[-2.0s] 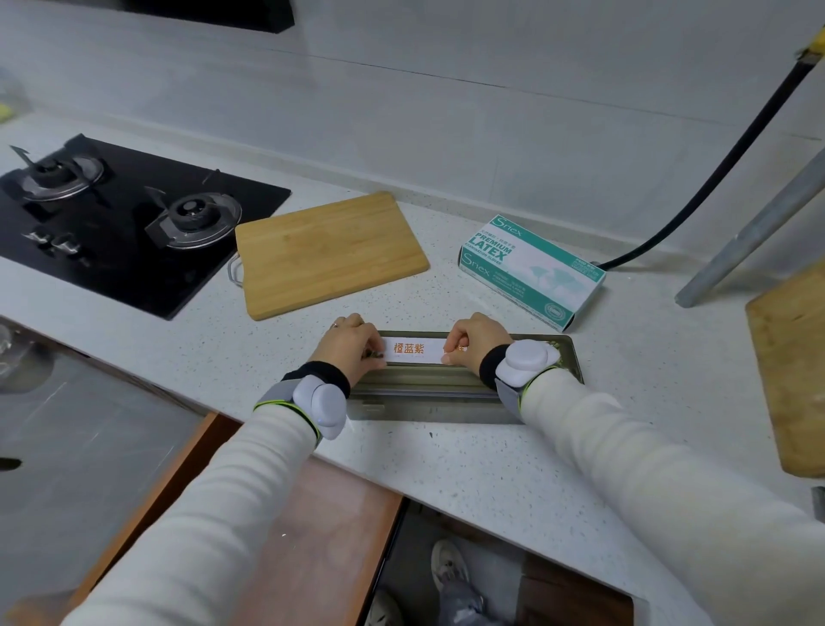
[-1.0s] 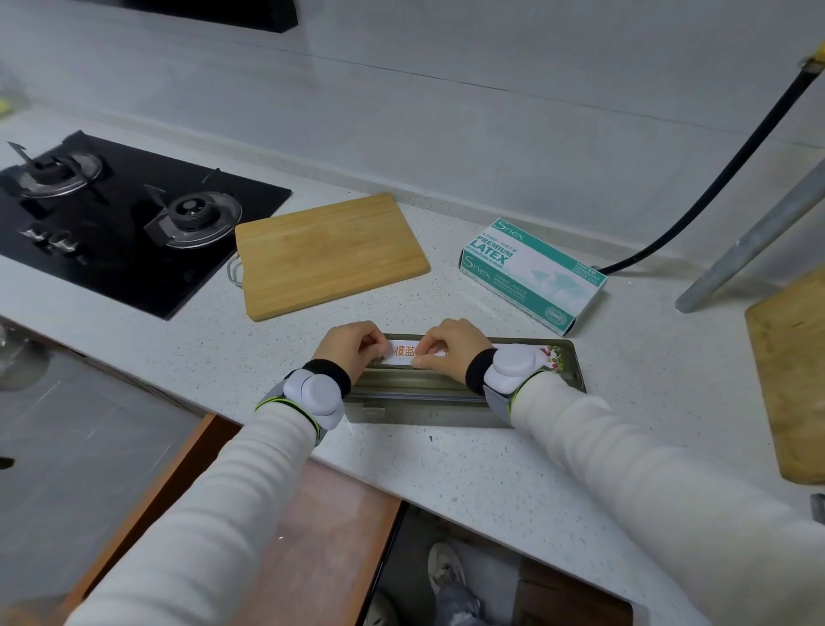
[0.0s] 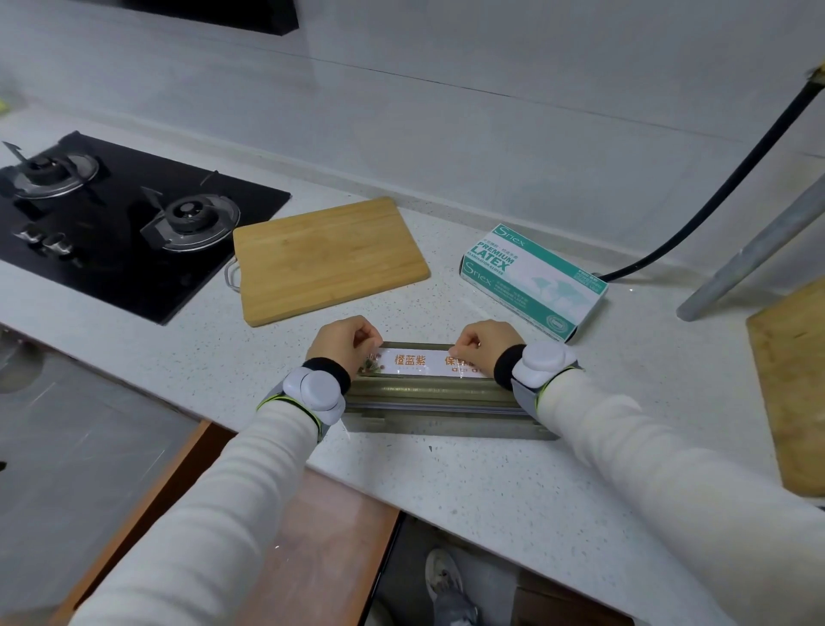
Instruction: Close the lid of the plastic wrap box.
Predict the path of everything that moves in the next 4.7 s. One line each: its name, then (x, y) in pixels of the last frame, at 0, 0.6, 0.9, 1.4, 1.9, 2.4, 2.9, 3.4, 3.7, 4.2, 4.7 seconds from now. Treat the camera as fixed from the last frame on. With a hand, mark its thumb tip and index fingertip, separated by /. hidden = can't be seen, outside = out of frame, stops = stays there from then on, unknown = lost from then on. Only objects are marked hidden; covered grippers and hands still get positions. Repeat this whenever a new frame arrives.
clear plastic wrap film: (419, 359) (437, 355) (457, 357) (464, 357) (480, 358) (485, 359) (477, 358) (476, 356) (483, 358) (509, 362) (514, 358)
left hand: (372, 338)/(378, 342) (415, 329)/(413, 318) (453, 348)/(447, 343) (448, 342)/(443, 341) (447, 342)/(445, 343) (445, 342)/(445, 347) (443, 342)/(446, 347) (444, 340)/(444, 344) (444, 341)/(448, 346) (505, 348)/(495, 346) (498, 344)/(490, 346)
right hand: (448, 347)/(457, 352) (453, 344)/(460, 350) (451, 349)/(460, 353) (459, 359)/(477, 364) (518, 362)/(531, 366) (539, 354)/(548, 359) (489, 345)/(484, 346) (478, 355)/(491, 368) (517, 361)/(525, 368) (518, 356)/(524, 362) (549, 356)/(549, 355)

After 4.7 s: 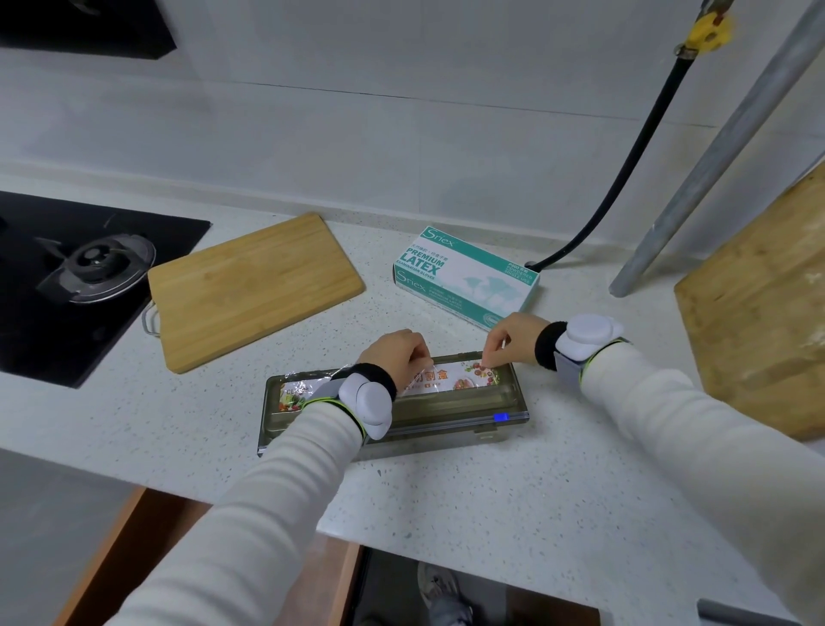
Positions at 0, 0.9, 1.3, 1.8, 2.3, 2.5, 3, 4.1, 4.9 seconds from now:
olive translucent plastic wrap box: (393, 404) (393, 404) (393, 404) (393, 404) (393, 404) (393, 404) (388, 413) (386, 413) (379, 415)
clear plastic wrap film: (434, 376) (435, 375) (435, 375) (436, 373) (423, 371) (381, 389) stops
left hand: (428, 357)/(422, 359) (425, 355)/(422, 359) (424, 355)/(421, 359) (423, 353)/(422, 356) (409, 348)/(408, 345) (377, 345)/(374, 334) (324, 427)/(282, 335) (314, 458)/(279, 352) (315, 462)/(278, 342)
right hand: (481, 361)/(483, 359) (479, 352)/(487, 352) (484, 366)/(491, 365) (488, 349)/(497, 354) (501, 339)/(495, 332) (501, 332)/(504, 317) (343, 430)/(348, 323) (311, 458)/(290, 365) (398, 444)/(385, 331)

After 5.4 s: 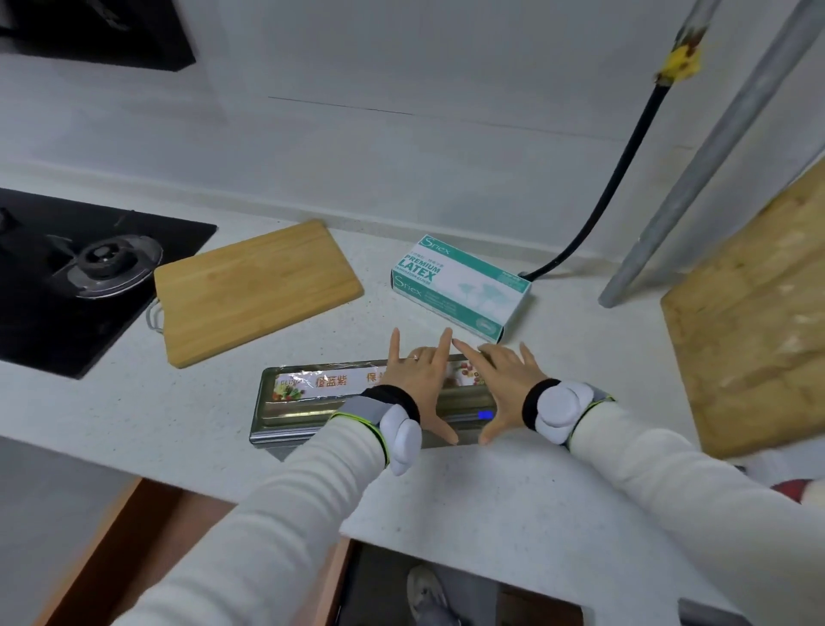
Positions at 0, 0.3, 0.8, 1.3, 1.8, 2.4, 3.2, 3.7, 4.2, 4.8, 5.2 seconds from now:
olive translucent plastic wrap box: (380, 407) (379, 405) (381, 407) (381, 407) (381, 404) (386, 376) stops
clear plastic wrap film: (367, 383) (367, 383) (367, 383) (367, 383) (367, 383) (367, 383) (388, 341) (380, 337) (390, 355) (389, 398) (387, 401)
left hand: (460, 434)/(446, 326) (472, 433)/(447, 327) (474, 433)/(447, 331) (470, 430)/(449, 332) (471, 432)/(451, 332) (352, 361)/(351, 342) (378, 330)/(378, 333) (374, 324)/(378, 326) (354, 354)/(362, 345) (345, 401)/(348, 406) (323, 454)/(334, 450)
right hand: (477, 442)/(458, 338) (473, 435)/(456, 338) (475, 433)/(455, 341) (475, 429)/(457, 346) (474, 432)/(457, 344) (432, 398)/(438, 330) (416, 400)/(407, 318) (382, 350)/(385, 321) (439, 353)/(440, 354) (447, 397)/(440, 399) (454, 411)/(441, 411)

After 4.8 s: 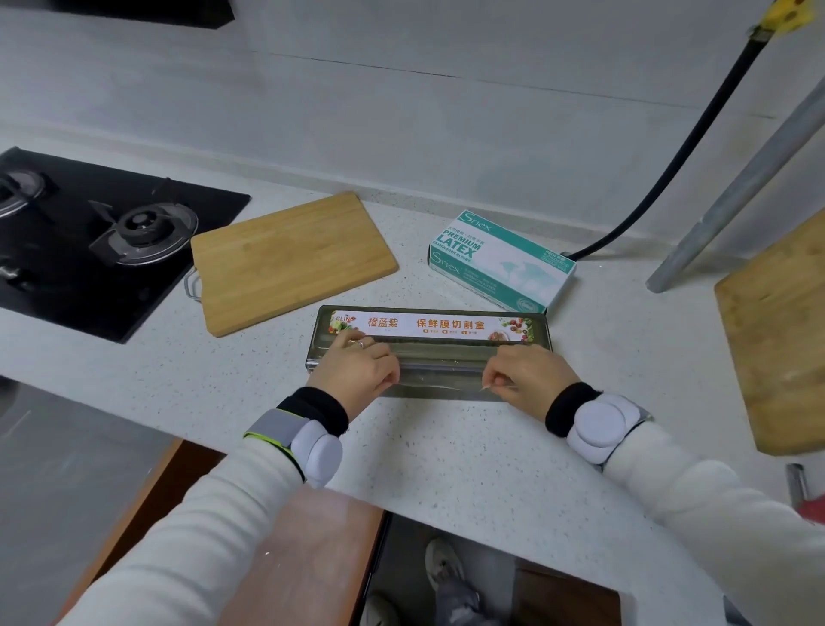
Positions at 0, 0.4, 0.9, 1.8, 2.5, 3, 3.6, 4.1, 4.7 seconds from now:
clear plastic wrap film: (438, 373) (433, 378) (422, 381) (421, 377) (429, 374) stops
left hand: (388, 375)/(391, 380) (364, 426)/(377, 423) (351, 388)/(341, 382) (323, 371)/(299, 355) (324, 370)/(302, 356) (328, 377)/(301, 351) (502, 401)/(504, 374) (500, 395)/(504, 363) (507, 398)/(504, 367)
right hand: (492, 375)/(483, 378) (497, 390)/(482, 390) (479, 408)/(467, 405) (485, 408)/(477, 381) (562, 392)/(561, 395) (545, 402)/(536, 389) (527, 400)/(524, 393) (516, 396)/(516, 392) (520, 387)/(519, 390)

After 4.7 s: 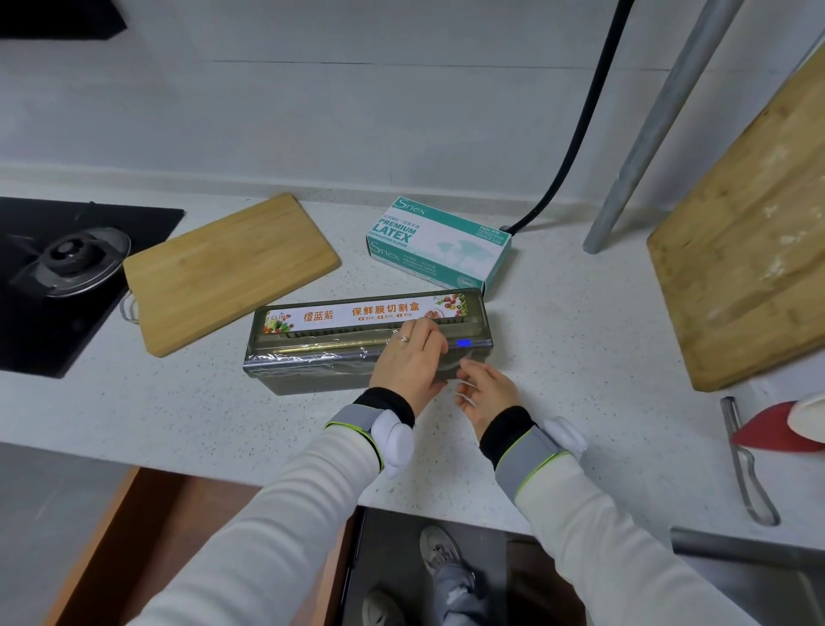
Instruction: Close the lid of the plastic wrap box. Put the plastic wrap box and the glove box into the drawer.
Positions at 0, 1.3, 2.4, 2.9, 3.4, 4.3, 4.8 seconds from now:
left hand: (446, 376)/(440, 346) (440, 350)/(435, 347) (462, 378)/(446, 364) (454, 378)/(454, 365) (449, 344)/(442, 345) (423, 238)/(412, 246) unknown
right hand: (459, 364)/(457, 366) (464, 356)/(505, 329) (490, 351)/(461, 369) (484, 375)/(482, 376) (510, 300)/(513, 295) (451, 222)/(471, 216) (435, 219)/(444, 233)

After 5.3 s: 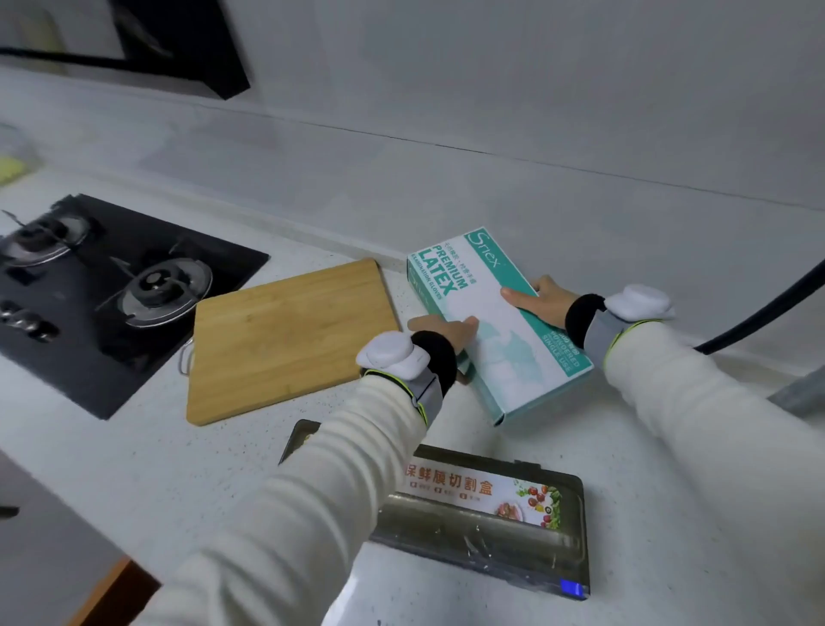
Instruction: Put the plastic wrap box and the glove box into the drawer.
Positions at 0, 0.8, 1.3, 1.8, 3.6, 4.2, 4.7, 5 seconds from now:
green and white latex glove box: (498, 323) (120, 545) outside outside (241, 619) outside stops
left hand: (477, 319)/(458, 332) (28, 534)/(94, 537) outside outside (210, 620)/(219, 624) (144, 617)/(154, 610) (278, 536)/(295, 542) (364, 513)/(382, 536)
right hand: (500, 291)/(529, 292) (82, 528)/(105, 517) outside outside/(225, 605) outside/(246, 570) outside (279, 468)/(293, 479) (380, 420)/(421, 427)

